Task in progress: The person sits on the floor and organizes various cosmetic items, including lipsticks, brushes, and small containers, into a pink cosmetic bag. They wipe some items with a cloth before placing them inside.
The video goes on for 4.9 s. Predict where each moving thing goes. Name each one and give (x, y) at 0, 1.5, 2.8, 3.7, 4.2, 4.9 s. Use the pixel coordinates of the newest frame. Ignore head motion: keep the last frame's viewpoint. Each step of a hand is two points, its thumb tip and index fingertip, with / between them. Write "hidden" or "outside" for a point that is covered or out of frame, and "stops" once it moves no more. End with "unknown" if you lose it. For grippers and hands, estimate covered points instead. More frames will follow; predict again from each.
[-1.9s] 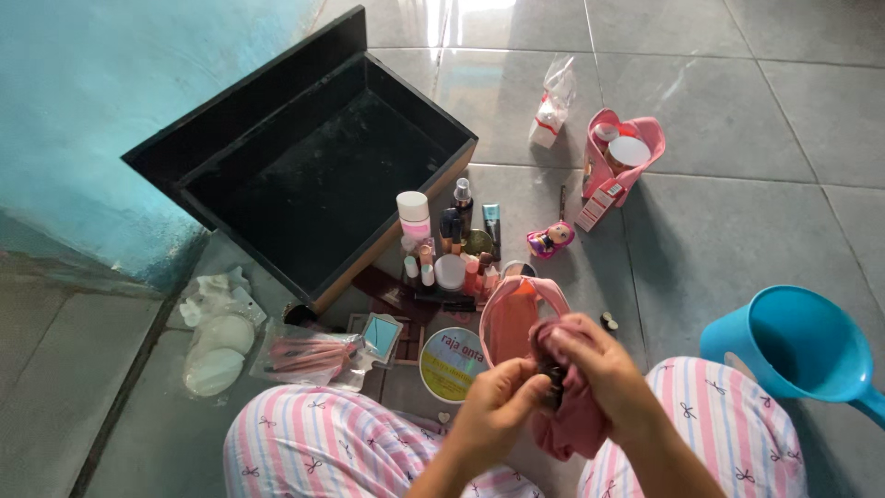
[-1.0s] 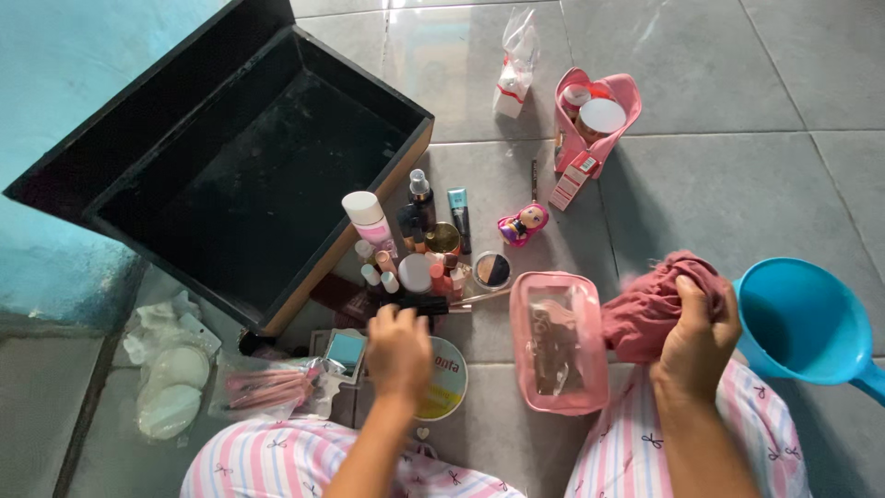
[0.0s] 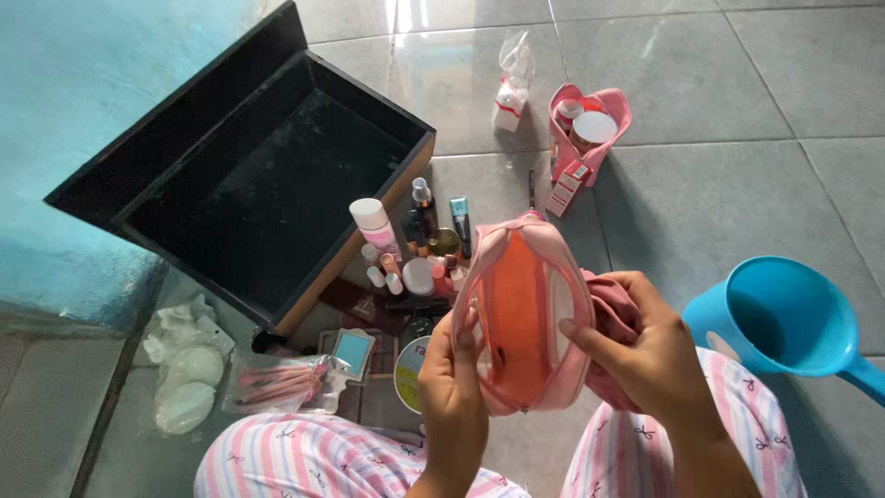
dusty red cloth: (613, 332) (487, 415) (233, 444) stops
pink pouch with clear window: (526, 318) (361, 410) outside outside outside outside
left hand: (462, 332)/(478, 306) (413, 392)/(398, 343) (125, 432)/(158, 383) outside outside (36, 490)/(81, 426)
right hand: (572, 329)/(593, 291) (527, 319)/(529, 301) (228, 388)/(229, 377) (111, 334)/(118, 335) (127, 313)/(133, 313) (335, 290)/(336, 277)

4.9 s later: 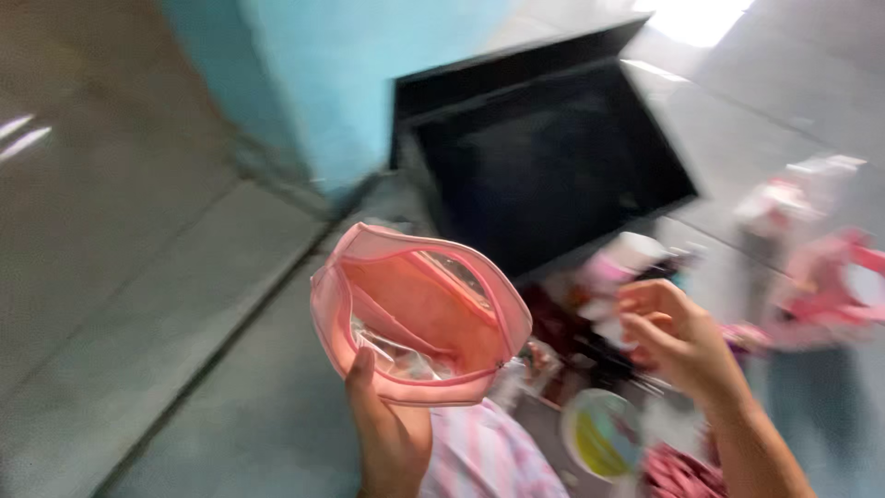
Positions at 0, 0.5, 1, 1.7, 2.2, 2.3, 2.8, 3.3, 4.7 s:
dusty red cloth: (680, 474) outside outside outside outside outside outside outside outside
pink pouch with clear window: (418, 315) (727, 396) (773, 479) outside outside outside (737, 474) outside (703, 463)
left hand: (359, 360)/(374, 312) (674, 439)/(679, 390) (682, 404)/(761, 415) outside/(785, 425) outside/(774, 409) outside/(818, 418) (726, 426)/(730, 359) (782, 452)/(802, 410) (731, 403)/(704, 356)
right hand: (628, 317)/(623, 301) (716, 472)/(706, 453) outside outside/(752, 475) outside/(727, 484) outside/(716, 482) outside/(716, 468) (718, 483)/(694, 429) (737, 420)/(721, 385)

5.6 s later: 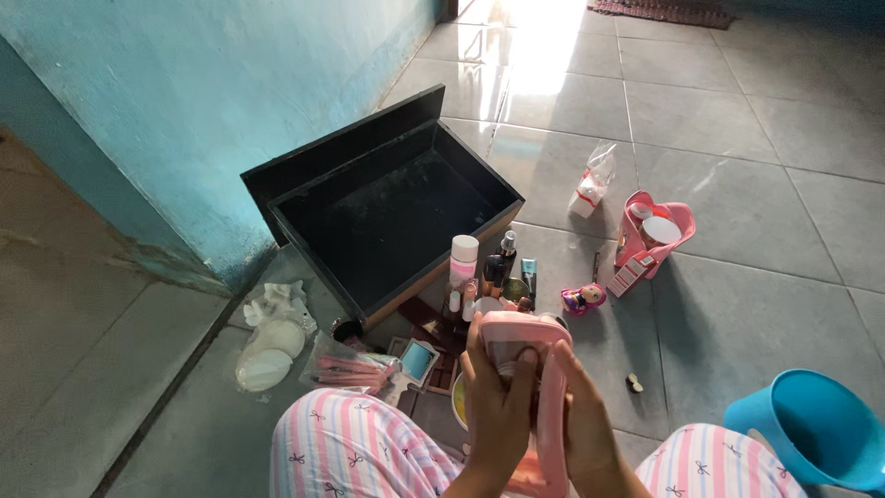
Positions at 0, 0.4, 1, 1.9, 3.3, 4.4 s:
dusty red cloth: hidden hidden (540, 388) hidden (546, 483) hidden
pink pouch with clear window: (528, 398) (528, 400) (524, 400) (518, 403) (495, 396) (535, 395)
left hand: (529, 357)/(482, 319) (507, 335)/(507, 327) (507, 326)/(493, 338) (500, 345)/(479, 339) (452, 343)/(452, 322) (501, 357)/(506, 367)
right hand: (570, 350)/(524, 340) (530, 391)/(514, 386) (544, 388)/(524, 365) (511, 430)/(501, 424) (520, 373)/(506, 367) (532, 387)/(521, 375)

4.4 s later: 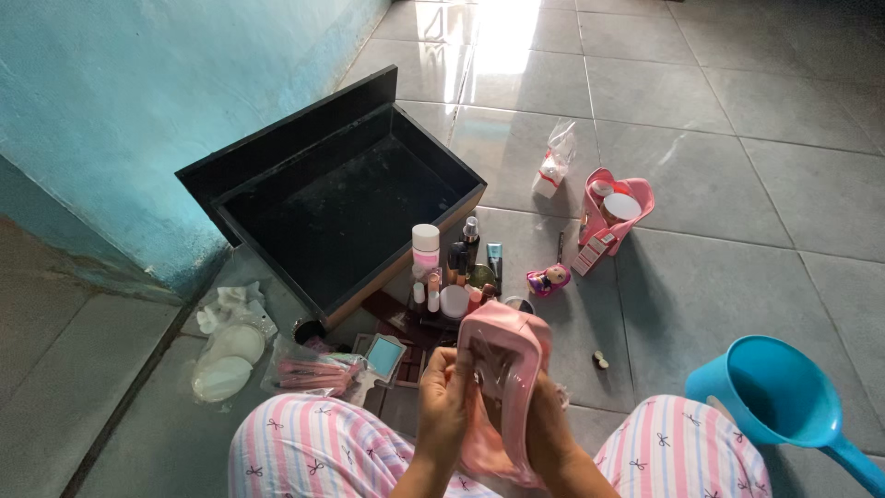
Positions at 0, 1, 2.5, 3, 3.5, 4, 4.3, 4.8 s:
dusty red cloth: hidden (526, 459) (561, 432) stops
pink pouch with clear window: (501, 387) (476, 372) (479, 381) (544, 354) (653, 309) stops
left hand: (464, 352)/(471, 361) (426, 329)/(438, 337) (419, 346)/(435, 355) (445, 370)/(456, 366) (543, 360)/(543, 338) (571, 311)/(566, 297) (568, 296)/(565, 286) (568, 301)/(566, 289)
right hand: (498, 379)/(487, 367) (489, 410)/(493, 383) (522, 373)/(536, 356) (587, 351)/(576, 331) (670, 324)/(665, 326) (629, 241)/(635, 237) (600, 229)/(621, 224) (603, 241)/(623, 224)

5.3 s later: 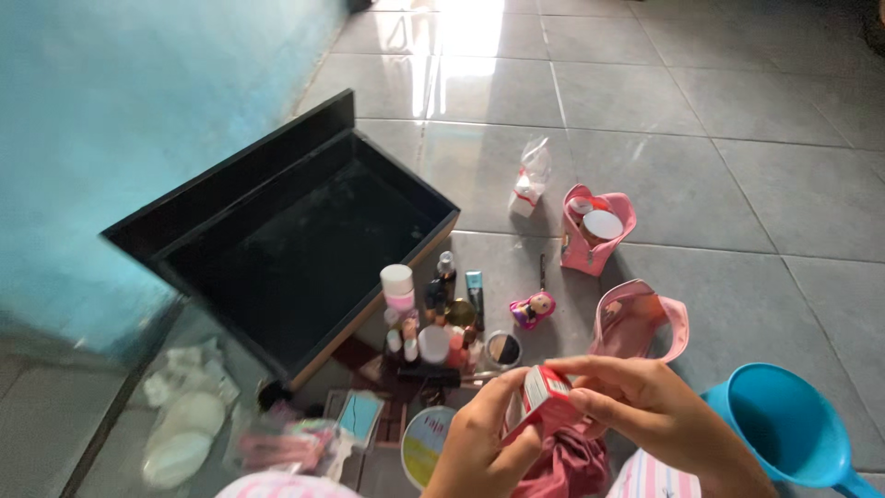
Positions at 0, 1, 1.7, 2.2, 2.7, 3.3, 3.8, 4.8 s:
red and white carton: (545, 404) outside outside outside (383, 456) (415, 430) (371, 431) (322, 385)
red serum bottle with gold collar: hidden hidden hidden hidden hidden (497, 406) (532, 366) (374, 319)
left hand: (532, 429)/(530, 373) outside/(484, 481) outside outside (442, 493)/(437, 466) (407, 467)/(389, 433) (376, 412)/(387, 405) (303, 376)/(303, 366)
right hand: (570, 398)/(543, 373) outside/(511, 488) outside outside (475, 457)/(458, 459) (522, 407)/(510, 404) (561, 386)/(523, 392) (367, 324)/(368, 308)

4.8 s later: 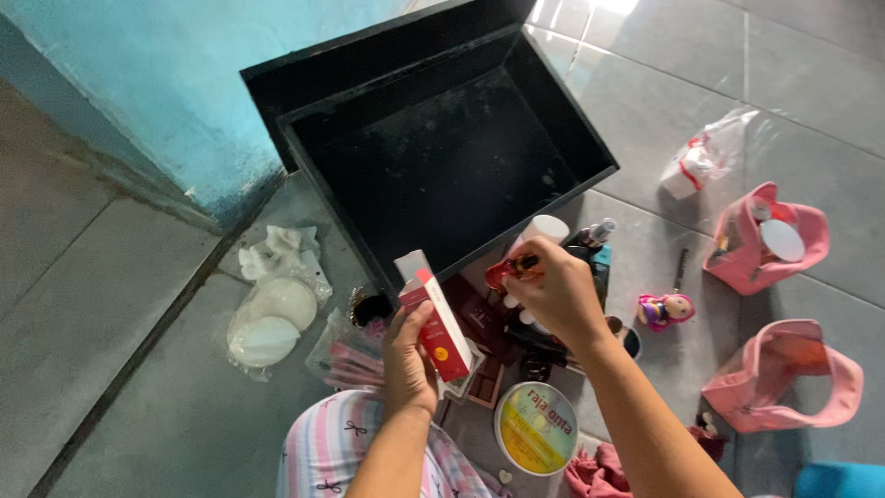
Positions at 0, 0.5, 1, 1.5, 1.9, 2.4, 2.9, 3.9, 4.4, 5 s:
pink cosmetic bag with jars: (765, 242) (765, 242) (765, 242) (765, 242) (765, 242) (765, 242) (801, 235) (732, 290) (749, 394) (792, 426)
red and white carton: (437, 324) (449, 318) (346, 286) (252, 264) (248, 273) stops
red serum bottle with gold collar: (506, 271) (501, 276) (496, 280) stops
small pink and purple doll: (665, 308) (665, 308) (665, 308) (665, 308) (665, 308) (665, 308) (665, 308) (692, 278) (709, 331) (709, 331)
jar with white lid: (780, 242) (780, 242) (780, 242) (780, 242) (780, 242) (780, 242) (780, 242) (726, 298) (726, 393) (800, 396)
left hand: (426, 310)/(422, 298) (441, 313)/(433, 295) (346, 293)/(328, 286) (220, 274)/(240, 276) (296, 291)/(318, 301) (648, 361)/(632, 297) (747, 362)/(742, 336) (677, 310)/(674, 304) (690, 424)/(713, 391) (705, 412)/(703, 399)
right hand: (509, 278)/(515, 261) (487, 274)/(484, 263) (488, 279)/(488, 261) (475, 360)/(474, 343) (462, 357)/(457, 346) (684, 326)/(681, 298) (761, 270)/(789, 250) (715, 353)/(721, 344) (733, 438)/(737, 425) (798, 428)/(871, 377)

